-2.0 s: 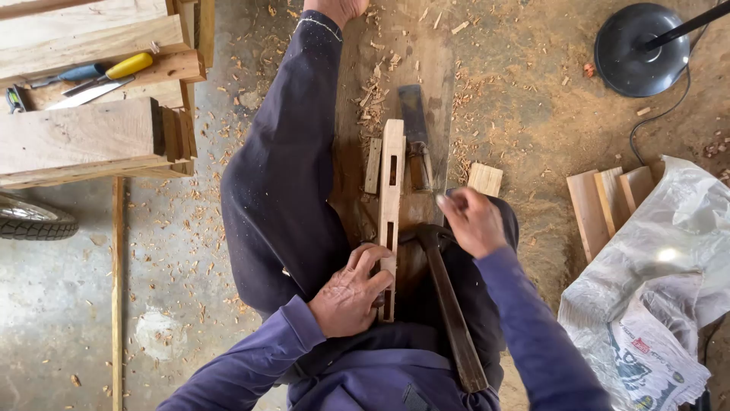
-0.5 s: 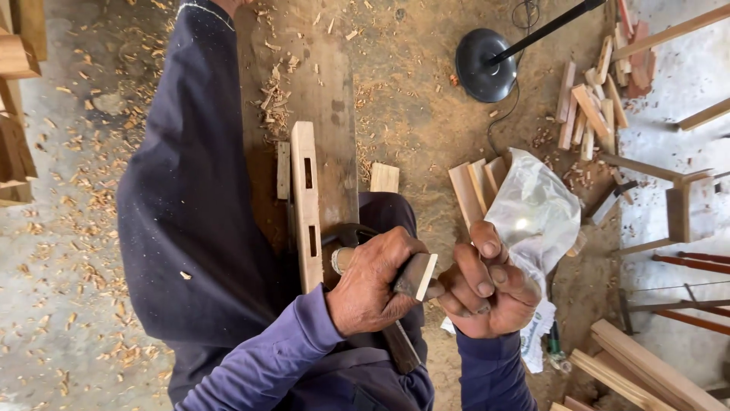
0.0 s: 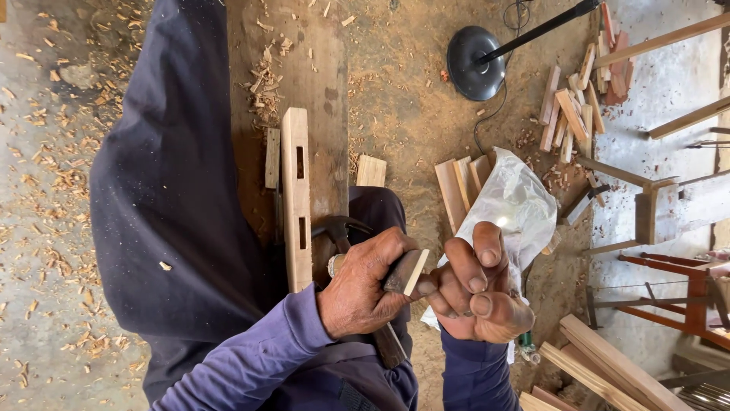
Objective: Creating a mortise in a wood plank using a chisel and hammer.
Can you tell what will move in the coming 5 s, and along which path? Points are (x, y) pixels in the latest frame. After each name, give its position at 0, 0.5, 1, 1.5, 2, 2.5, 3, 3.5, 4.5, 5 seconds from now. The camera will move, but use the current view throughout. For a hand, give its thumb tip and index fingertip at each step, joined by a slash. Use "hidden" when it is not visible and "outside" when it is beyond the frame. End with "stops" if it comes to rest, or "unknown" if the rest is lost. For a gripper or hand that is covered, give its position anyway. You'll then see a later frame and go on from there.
wide chisel with wooden handle: (388, 269) (387, 271) (389, 273) (391, 279) (398, 281) (399, 281) (400, 286) (399, 289) stops
left hand: (423, 291)/(418, 253) (416, 284)/(413, 258) (438, 311)/(428, 254) (426, 336)/(428, 276) (425, 350)/(427, 288) (424, 353)/(426, 291) (423, 361)/(428, 295) (421, 359)/(408, 306) (420, 352)/(410, 306) (415, 365)/(412, 310)
right hand: (485, 303)/(492, 262) (501, 288)/(490, 264) (417, 372)/(420, 291) (444, 405)/(425, 322) (459, 364)/(427, 334) (465, 370)/(428, 333) (470, 374)/(427, 336) (453, 394)/(419, 337) (447, 389)/(412, 341) (461, 408)/(412, 352)

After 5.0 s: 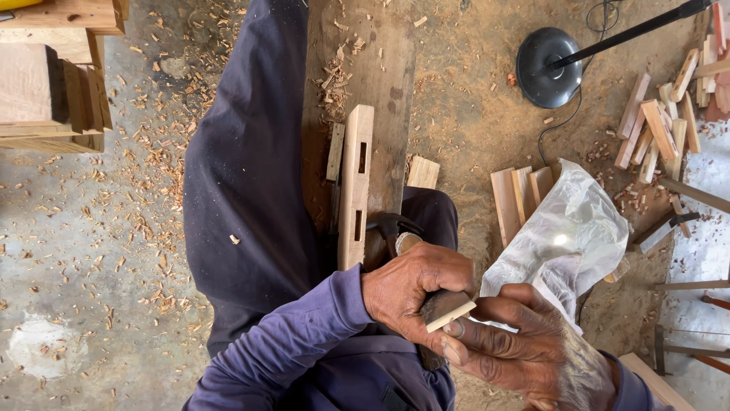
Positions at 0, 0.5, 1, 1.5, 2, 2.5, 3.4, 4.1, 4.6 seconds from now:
left hand: (454, 361)/(455, 307) (451, 361)/(452, 309) (458, 358)/(458, 302) (452, 367)/(457, 299) (451, 367)/(458, 294) (453, 366)/(460, 295) (459, 350)/(458, 297) (454, 362)/(451, 291) (449, 363)/(455, 292)
right hand: outside/(451, 348) outside/(448, 347) (489, 396)/(456, 339) (489, 380)/(454, 343) (486, 376)/(453, 346) (488, 381)/(458, 345) (483, 402)/(454, 345) (483, 372)/(458, 341) (487, 374)/(461, 347)

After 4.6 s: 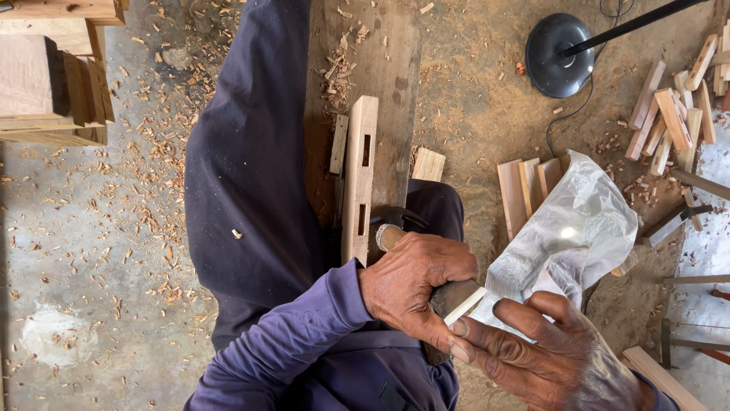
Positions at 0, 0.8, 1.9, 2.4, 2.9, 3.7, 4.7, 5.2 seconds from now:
wide chisel with wooden handle: (437, 285) (437, 287) (435, 289) (435, 288) (434, 286) (434, 283) (442, 252) (455, 282)
left hand: (455, 361)/(461, 288) (459, 358)/(458, 294) (459, 356)/(462, 295) (460, 355)/(462, 297) (462, 349)/(459, 287) (455, 358)/(451, 286) (470, 389)/(487, 301) (497, 349)/(483, 277)
right hand: (493, 371)/(466, 344) (486, 394)/(458, 348) (489, 396)/(455, 347) (483, 390)/(454, 347) (483, 403)/(451, 344) (480, 388)/(457, 358) (502, 348)/(476, 305) (507, 376)/(510, 341)

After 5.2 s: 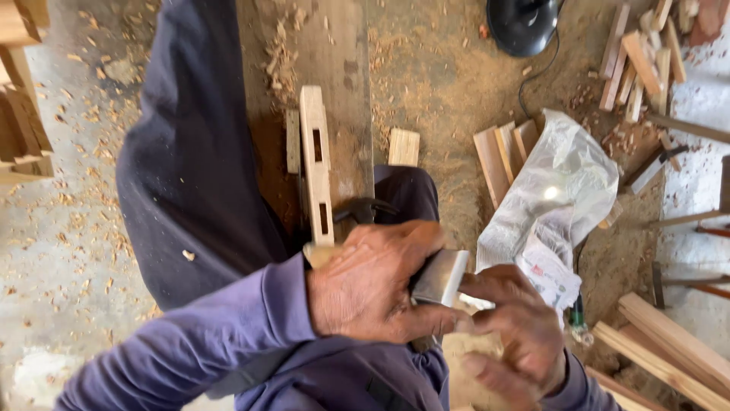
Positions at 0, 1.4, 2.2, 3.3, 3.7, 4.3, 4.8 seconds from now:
wide chisel with wooden handle: (411, 274) (421, 269) (422, 274) (402, 272) (397, 270) (405, 274) (394, 282)
left hand: (458, 337)/(439, 264) (472, 300)/(437, 251) (461, 285)/(444, 258) (443, 302)/(418, 261) (449, 299)/(412, 250) (446, 293)/(425, 265) (431, 282)/(434, 268)
right hand: (476, 359)/(475, 324) (429, 357)/(450, 274) (427, 347)/(454, 295) (445, 339)/(453, 299) (451, 319)/(458, 306) (448, 349)/(473, 305) (460, 354)/(481, 323)

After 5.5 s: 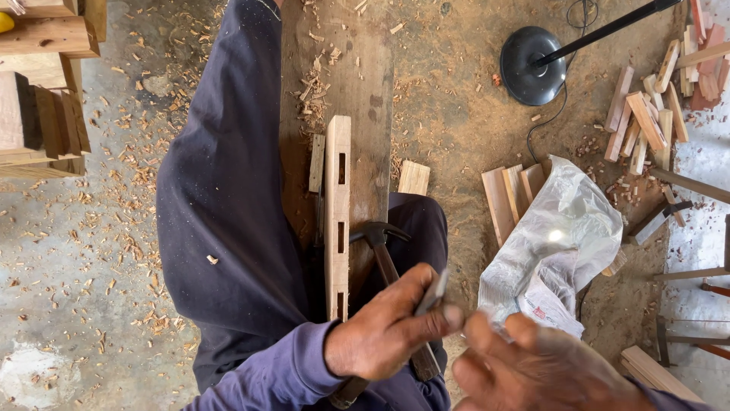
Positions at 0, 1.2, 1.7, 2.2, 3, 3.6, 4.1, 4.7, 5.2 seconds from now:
wide chisel with wooden handle: (411, 320) (408, 313) (412, 312) (412, 312) (410, 312) (378, 283) (423, 259) (348, 122) (354, 126)
claw hammer: (390, 274) (390, 274) (390, 274) (390, 274) (390, 274) (390, 274) (390, 274) (414, 248) (543, 67)
left hand: (457, 313)/(461, 302) (456, 353)/(436, 302) (459, 357)/(436, 307) (460, 359)/(441, 299) (460, 350)/(433, 298) (307, 213)/(349, 209) (429, 334)/(493, 277) (412, 120)/(389, 97) (400, 123)/(377, 117)
right hand: (481, 373)/(478, 372) (487, 376)/(489, 360) (487, 373)/(486, 359) (495, 410)/(473, 367) (471, 378)/(466, 348) (414, 340)/(396, 308) (458, 303)/(443, 284) (382, 285)/(403, 253) (469, 241)/(462, 223)

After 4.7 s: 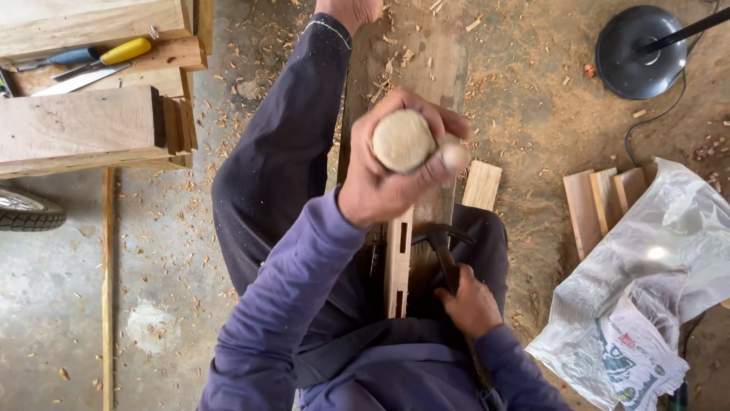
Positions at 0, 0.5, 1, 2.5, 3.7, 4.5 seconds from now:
wide chisel with wooden handle: (403, 146) (413, 141) (427, 164) (379, 153) (400, 122) (439, 127)
claw hammer: (459, 291) (539, 281) (714, 357) (531, 270) (548, 305) (582, 367)
left hand: (461, 166)/(440, 137) (458, 149)/(433, 143) (460, 181)/(444, 165) (362, 225)/(356, 222) (455, 156)/(442, 132) (493, 188)/(480, 115)
right hand: (437, 294)/(462, 263) (532, 275)/(527, 251) (631, 262)/(612, 246) (504, 247)/(499, 263) (490, 278)/(494, 282) (493, 337)/(505, 327)

